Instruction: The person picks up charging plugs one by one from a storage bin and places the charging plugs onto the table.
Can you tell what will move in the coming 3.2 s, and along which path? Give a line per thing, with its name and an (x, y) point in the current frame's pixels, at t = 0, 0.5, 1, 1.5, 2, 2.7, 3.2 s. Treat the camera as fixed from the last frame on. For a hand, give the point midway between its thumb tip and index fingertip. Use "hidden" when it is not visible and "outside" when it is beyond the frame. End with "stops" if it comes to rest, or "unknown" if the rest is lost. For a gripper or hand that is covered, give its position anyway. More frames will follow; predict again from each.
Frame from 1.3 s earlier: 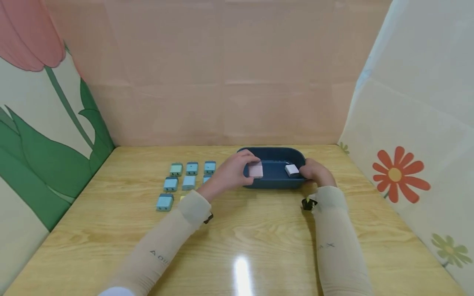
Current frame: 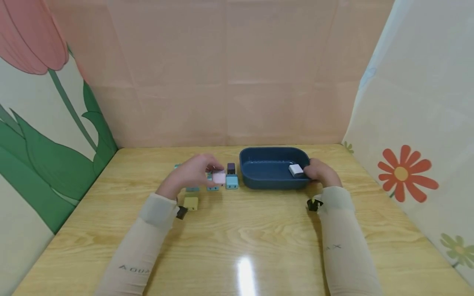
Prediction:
pink charging plug: (219, 178) (215, 186) (213, 195) (213, 199) stops
left hand: (233, 178) (230, 186) (228, 195) (228, 199) stops

